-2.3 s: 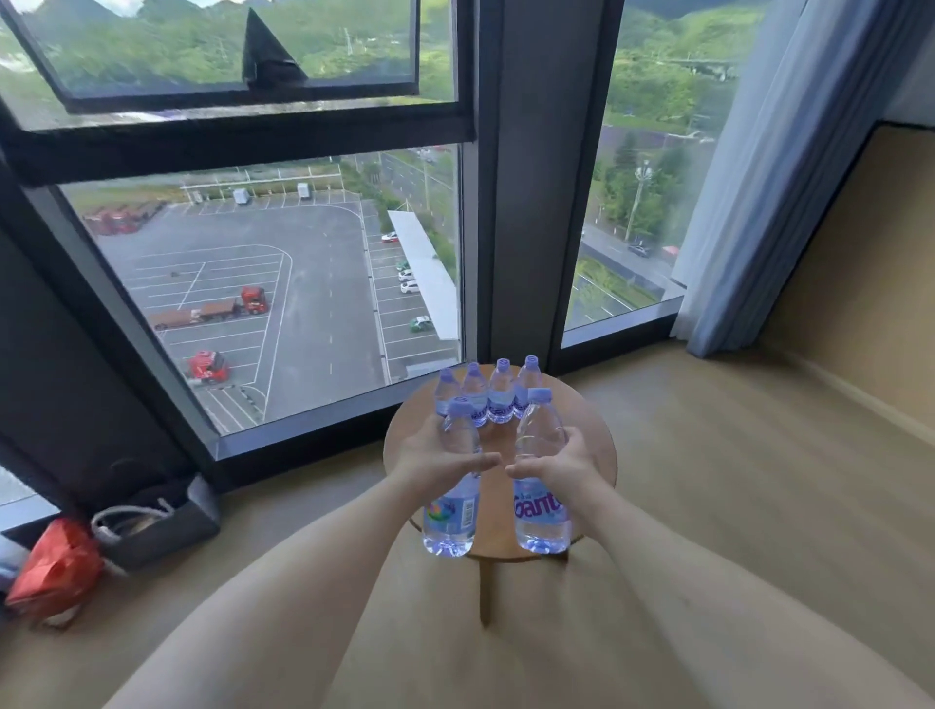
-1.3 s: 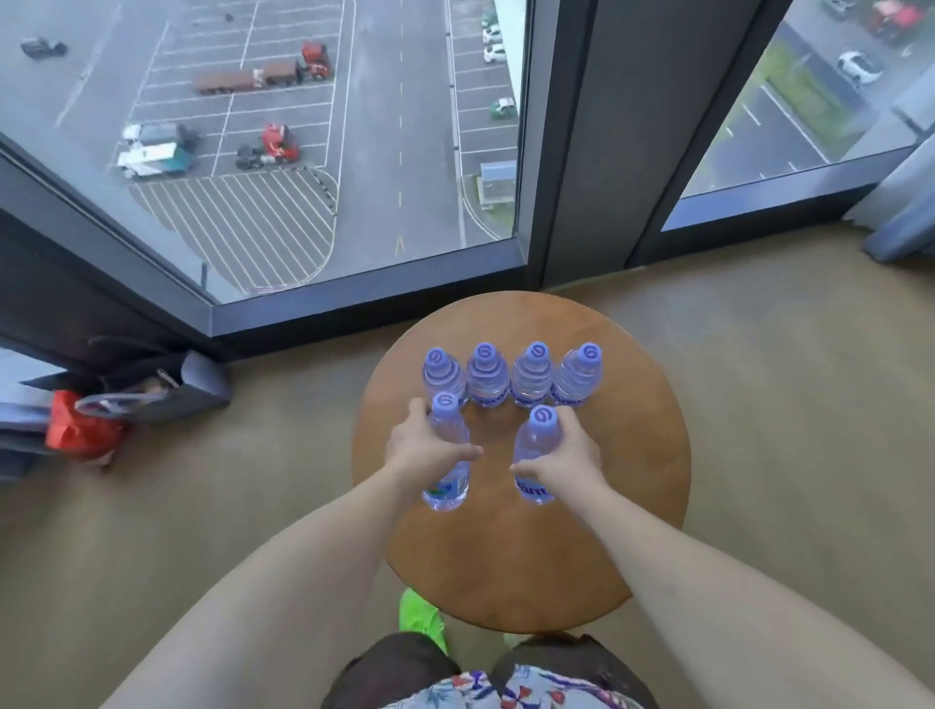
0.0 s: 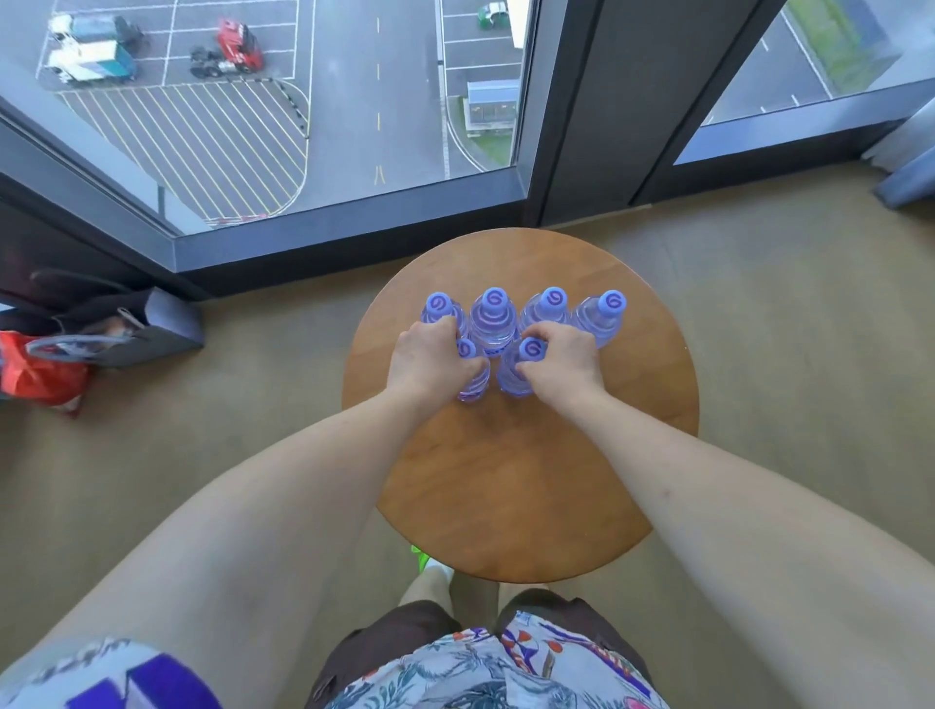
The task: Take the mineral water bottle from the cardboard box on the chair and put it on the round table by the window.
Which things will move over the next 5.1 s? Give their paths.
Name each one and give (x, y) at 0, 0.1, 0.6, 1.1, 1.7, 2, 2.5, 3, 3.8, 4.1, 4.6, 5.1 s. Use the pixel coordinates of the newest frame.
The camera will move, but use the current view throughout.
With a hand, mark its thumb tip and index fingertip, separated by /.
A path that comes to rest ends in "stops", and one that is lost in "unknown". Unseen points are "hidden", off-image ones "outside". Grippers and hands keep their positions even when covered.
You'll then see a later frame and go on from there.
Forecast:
left hand: (482, 356)/(452, 348) (485, 353)/(454, 350) (493, 357)/(456, 350) (452, 336)/(427, 312) outside outside unknown
right hand: (531, 366)/(524, 349) (528, 364)/(522, 347) (516, 366)/(516, 338) (504, 339)/(482, 295) (2, 603)/outside outside unknown

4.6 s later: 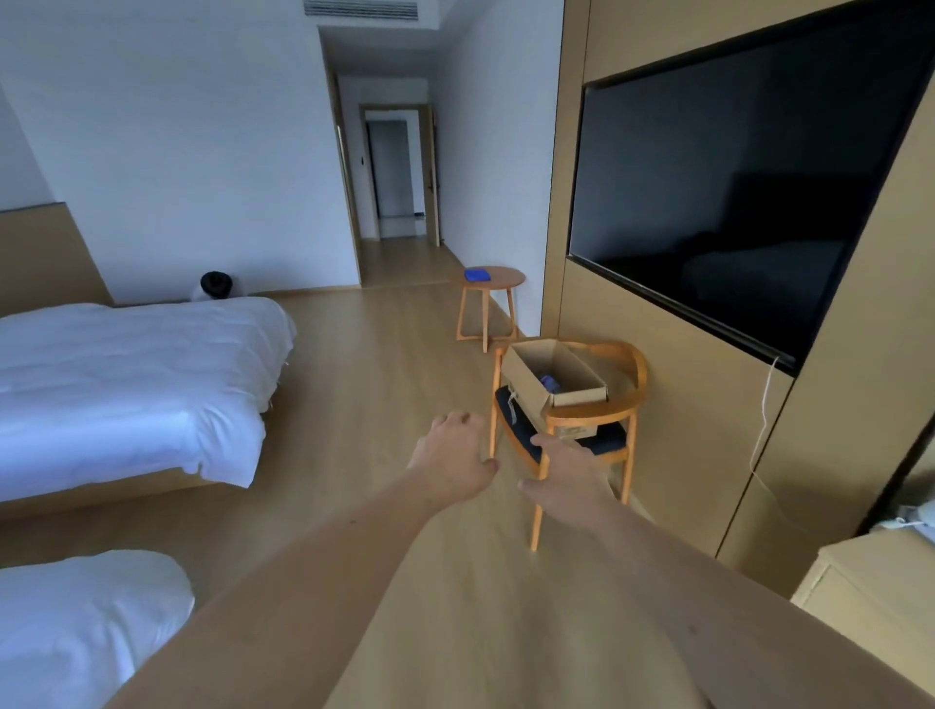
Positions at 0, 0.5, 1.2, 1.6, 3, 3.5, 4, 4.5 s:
clear water bottle with blue cap: hidden (551, 387) (551, 387) (551, 387) (551, 387) (553, 389) (548, 385) (567, 338)
clear water bottle with blue cap: hidden hidden (573, 396) (573, 396) (575, 404) (573, 412) (568, 393) (564, 346)
left hand: (496, 459)/(479, 425) (489, 359)/(485, 341) (503, 333)/(502, 326) (519, 335)/(520, 332) (550, 379)/(558, 378) (543, 388)/(558, 385) (536, 381)/(545, 379) (561, 335)/(570, 338)
right hand: (521, 481)/(529, 446) (501, 377)/(509, 362) (504, 344)/(512, 342) (520, 347)/(531, 346) (559, 400)/(583, 413) (561, 410)/(586, 419) (557, 392)/(581, 399) (563, 340)/(584, 350)

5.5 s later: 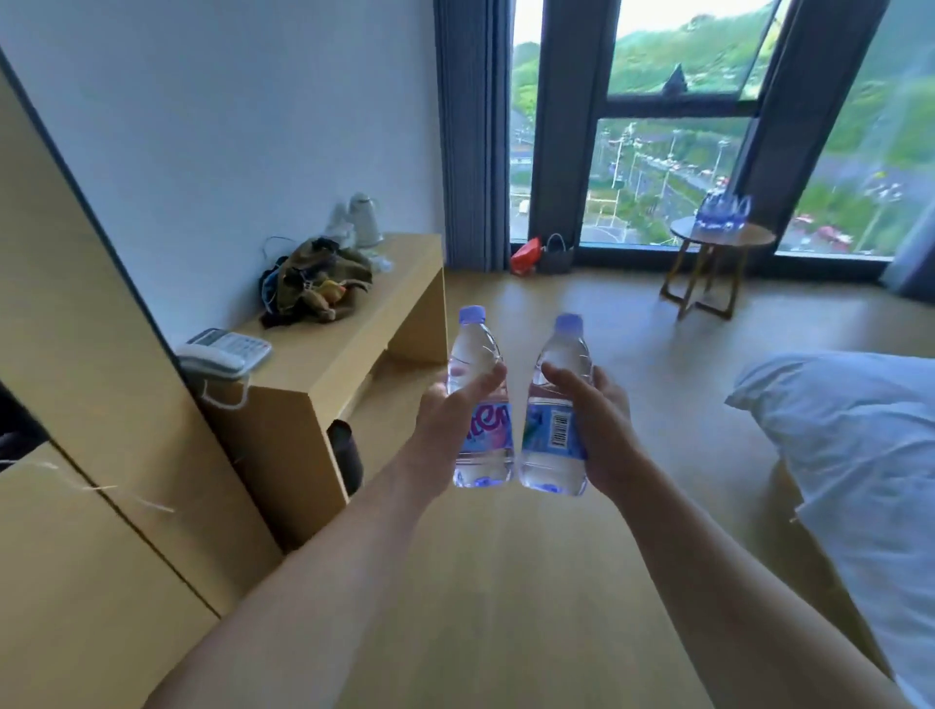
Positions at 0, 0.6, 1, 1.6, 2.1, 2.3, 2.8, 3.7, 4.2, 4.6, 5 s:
clear water bottle with blue cap: (479, 401) (587, 273) (602, 233) (663, 187) (673, 177) (679, 169) (699, 173) (713, 173) (718, 179) (724, 192) (717, 206)
clear water bottle with blue cap: (558, 408) (632, 286) (643, 247) (694, 193) (698, 185) (700, 177) (717, 176) (731, 172) (736, 182) (744, 194) (736, 202)
left hand: (508, 368)/(492, 374) (609, 254)/(592, 265) (619, 214)/(613, 232) (676, 172)/(668, 186) (685, 166)/(678, 177) (692, 158)/(686, 173) (710, 165)/(702, 177) (722, 168)/(713, 180) (727, 179)/(717, 184) (729, 197)/(721, 196) (721, 211)/(715, 209)
right hand: (543, 373)/(551, 373) (627, 254)/(633, 263) (643, 218)/(650, 235) (695, 171)/(696, 184) (700, 170)/(702, 180) (703, 165)/(704, 175) (719, 167)/(718, 177) (731, 168)/(734, 175) (730, 183)/(739, 184) (738, 195)/(746, 197) (732, 203)/(737, 206)

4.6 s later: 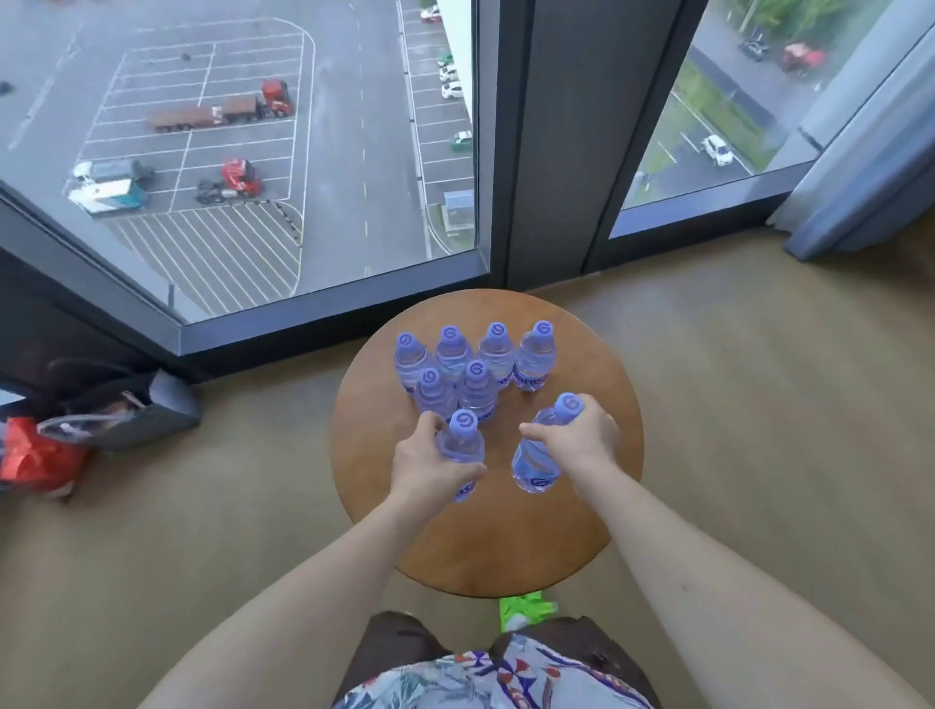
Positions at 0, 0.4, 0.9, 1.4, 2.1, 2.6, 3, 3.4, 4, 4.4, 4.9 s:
clear water bottle with blue cap: (462, 455) (455, 434) (460, 426) (461, 425) (459, 426) hidden hidden hidden hidden hidden hidden
clear water bottle with blue cap: (545, 444) (522, 399) (519, 387) (514, 382) (506, 401) hidden hidden hidden hidden hidden hidden
left hand: (485, 472)/(453, 438) (474, 456)/(452, 428) (478, 447)/(451, 412) (481, 446)/(447, 406) (405, 379)/(372, 358) outside unknown
right hand: (520, 424)/(555, 411) (506, 396)/(527, 384) (499, 381)/(525, 374) (497, 378)/(525, 363) (432, 350)/(440, 313) outside unknown

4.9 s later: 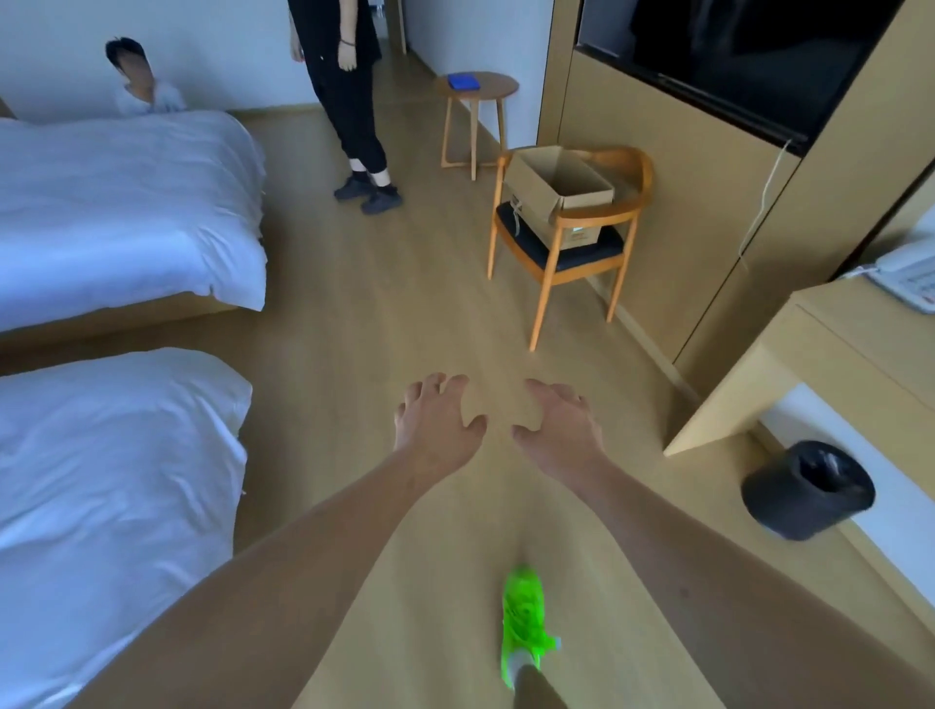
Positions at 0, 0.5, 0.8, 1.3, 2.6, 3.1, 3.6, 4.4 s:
clear water bottle with blue cap: hidden hidden hidden (568, 216) (568, 216) (572, 217) (570, 222) (587, 159)
clear water bottle with blue cap: hidden hidden hidden hidden (556, 184) (553, 222) (552, 219) (591, 163)
left hand: (483, 415)/(463, 378) (492, 248)/(475, 228) (484, 208)/(474, 193) (484, 151)/(481, 142) (558, 172)/(564, 174) (566, 210)/(572, 213) (561, 213)/(568, 222) (581, 153)/(588, 162)
right hand: (514, 429)/(528, 381) (509, 256)/(517, 230) (499, 216)/(508, 200) (494, 160)/(508, 150) (554, 180)/(565, 189) (559, 214)/(556, 229) (557, 212)/(558, 223) (589, 157)/(602, 165)

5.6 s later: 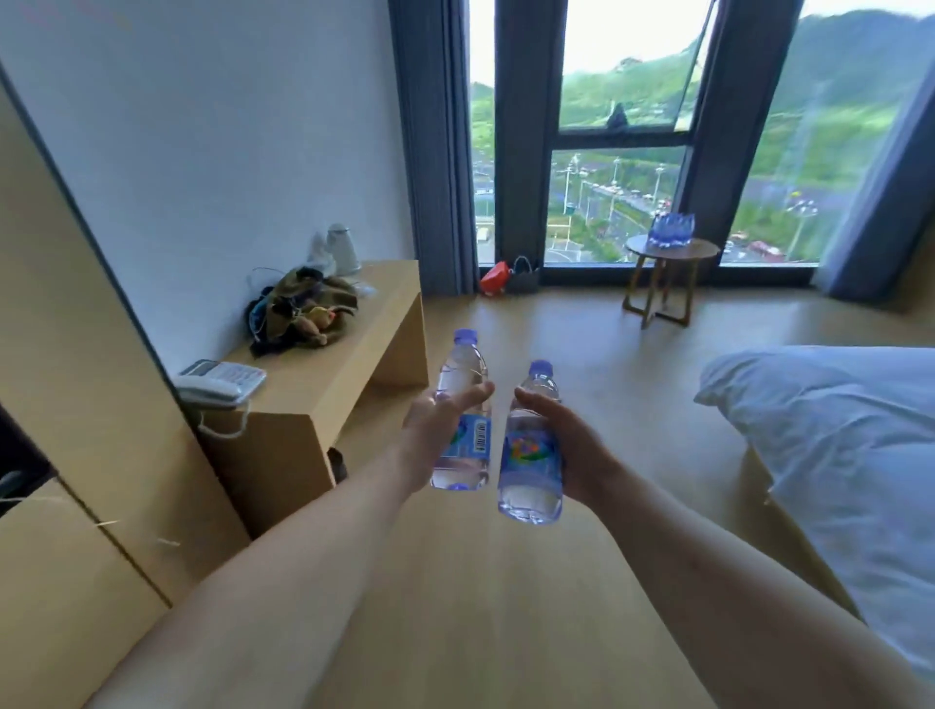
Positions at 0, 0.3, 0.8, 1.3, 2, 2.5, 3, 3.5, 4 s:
clear water bottle with blue cap: (463, 412) (579, 361) (617, 284) (626, 250) (644, 217) (644, 196) (658, 197) (670, 197) (668, 207)
clear water bottle with blue cap: (533, 444) (648, 375) (660, 294) (657, 256) (668, 219) (662, 199) (675, 197) (687, 196) (682, 205)
left hand: (493, 386)/(478, 401) (615, 334)/(592, 353) (641, 262)/(621, 280) (644, 232)/(630, 246) (657, 200)/(646, 213) (655, 182)/(647, 194) (669, 184)/(661, 194) (679, 185)/(670, 195) (676, 201)/(670, 205)
right hand: (510, 400)/(505, 416) (632, 340)/(626, 354) (652, 265)/(650, 279) (655, 229)/(654, 246) (665, 200)/(666, 212) (660, 184)/(661, 195) (677, 180)/(674, 192) (689, 185)/(686, 190) (681, 200)/(684, 200)

